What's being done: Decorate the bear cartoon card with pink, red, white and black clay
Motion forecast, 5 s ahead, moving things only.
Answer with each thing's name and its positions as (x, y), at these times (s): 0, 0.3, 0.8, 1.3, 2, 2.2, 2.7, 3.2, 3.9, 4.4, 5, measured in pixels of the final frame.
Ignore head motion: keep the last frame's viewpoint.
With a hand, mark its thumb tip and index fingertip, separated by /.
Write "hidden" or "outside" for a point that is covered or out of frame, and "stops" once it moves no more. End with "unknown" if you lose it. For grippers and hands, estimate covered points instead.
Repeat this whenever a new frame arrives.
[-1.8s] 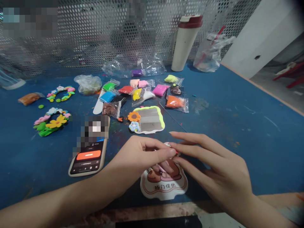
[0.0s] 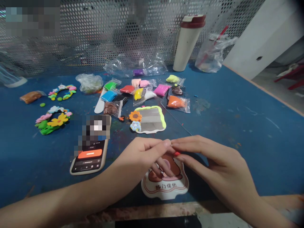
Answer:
small red clay piece: (177, 153) (178, 155) (175, 155) (182, 158) (181, 157) (181, 157) (179, 154) (175, 151) (174, 151) (172, 150) (174, 147)
left hand: (176, 141)/(181, 160) (176, 144)/(180, 165) (180, 154)/(174, 164) (174, 138)/(181, 160) (182, 150)/(180, 172) (183, 154)/(178, 169) (182, 155)/(177, 164) (178, 152)/(178, 160) (174, 150)/(176, 159) (171, 154)/(174, 157) (176, 148)/(177, 159)

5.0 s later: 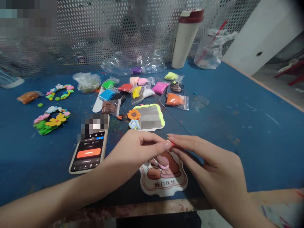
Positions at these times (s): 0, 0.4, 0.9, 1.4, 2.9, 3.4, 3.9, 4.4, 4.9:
small red clay piece: (172, 144) (171, 146) (170, 148) hidden (174, 148) (174, 147) (175, 147) (175, 147) (177, 149)
left hand: (174, 145)/(175, 156) (171, 148)/(172, 157) (166, 143)/(159, 160) (166, 144)/(159, 160) (164, 149)/(178, 141) (165, 151)/(181, 148) (169, 155)/(185, 152) (158, 139)/(164, 145) (170, 147)/(175, 157)
right hand: (178, 148)/(168, 144) (177, 149)/(167, 144) (175, 148)/(166, 146) (173, 150)/(164, 146) (177, 148)/(171, 150) (176, 152)/(170, 156) (176, 153)/(170, 156) (180, 152)/(170, 144) (178, 150)/(171, 147)

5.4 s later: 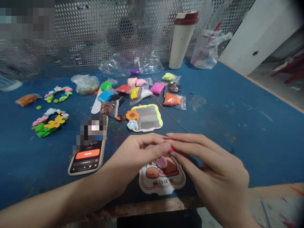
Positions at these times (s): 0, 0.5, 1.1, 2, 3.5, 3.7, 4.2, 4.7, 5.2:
small red clay piece: (171, 150) (170, 147) (167, 147) hidden hidden hidden (177, 150) (177, 163) (170, 168)
left hand: (173, 147)/(175, 155) (173, 144)/(177, 147) (171, 143)/(178, 146) (171, 146)/(176, 147) (170, 140)/(170, 148) (176, 151)/(173, 156) (169, 138)/(175, 153) (175, 161)/(177, 171) (168, 165)/(171, 176)
right hand: (174, 150)/(166, 148) (174, 149)/(166, 144) (173, 149)/(166, 146) (173, 149)/(165, 140) (180, 149)/(172, 141) (172, 153)/(166, 142) (176, 152)/(170, 148) (172, 162)/(167, 159) (174, 170)/(165, 163)

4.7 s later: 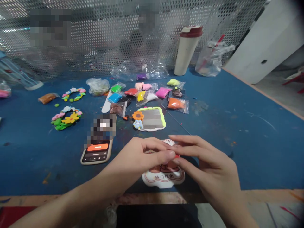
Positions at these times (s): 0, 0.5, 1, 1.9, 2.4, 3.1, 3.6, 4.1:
small red clay piece: (177, 156) (171, 160) (169, 156) (166, 153) stops
left hand: (176, 154)/(176, 162) (169, 159)/(171, 168) (167, 160)/(169, 158) (138, 160)/(143, 157) (138, 160)/(143, 158) (139, 162)/(143, 159) (142, 162)/(148, 155) (167, 166)/(170, 149)
right hand: (173, 156)/(169, 151) (174, 163)/(166, 156) (174, 160)/(167, 157) (165, 153)/(161, 153) (166, 154)/(160, 153) (166, 153)/(162, 153) (182, 144)/(175, 139) (179, 156)/(172, 151)

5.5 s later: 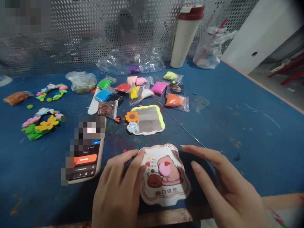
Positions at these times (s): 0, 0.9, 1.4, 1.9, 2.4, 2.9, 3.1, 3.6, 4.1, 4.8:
pink clay disc: (164, 168) (167, 175) (169, 176) (168, 176) (166, 175) (168, 176) (167, 175) (166, 173) (166, 170) (166, 175)
left hand: (140, 169)/(145, 153) (158, 171)/(169, 164) (164, 178)/(174, 178) (166, 175)/(171, 180) (153, 170)/(166, 170) (163, 174)/(168, 179) (163, 174)/(172, 175) (179, 186)/(178, 199) (176, 181)/(180, 194) (179, 190)/(191, 171)
right hand: (194, 166)/(186, 152) (184, 160)/(174, 154) (188, 161)/(178, 158) (183, 168)/(175, 165) (199, 169)/(188, 163) (199, 169)/(187, 165) (188, 176)/(181, 171) (183, 189)/(169, 185) (184, 182)/(169, 179) (186, 174)/(177, 180)

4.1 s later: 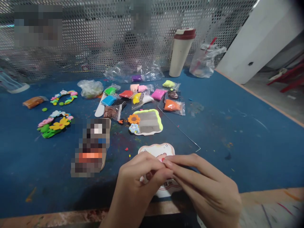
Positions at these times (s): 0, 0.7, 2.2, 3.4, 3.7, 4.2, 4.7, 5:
small red clay piece: (163, 160) (165, 160) hidden hidden (170, 171) (172, 172) (178, 166) (176, 166)
left hand: (169, 169)/(173, 180) (171, 176)/(181, 160) (169, 169)/(173, 177) (171, 171)/(174, 181) (165, 166)/(173, 179) (168, 167)/(178, 176) (165, 170)/(175, 164) (168, 173)/(178, 161)
right hand: (176, 171)/(163, 166) (178, 164)/(170, 167) (175, 172)/(164, 168) (173, 172)/(165, 170) (173, 170)/(166, 170) (174, 169)/(167, 170) (179, 167)/(174, 168) (178, 165)/(172, 165)

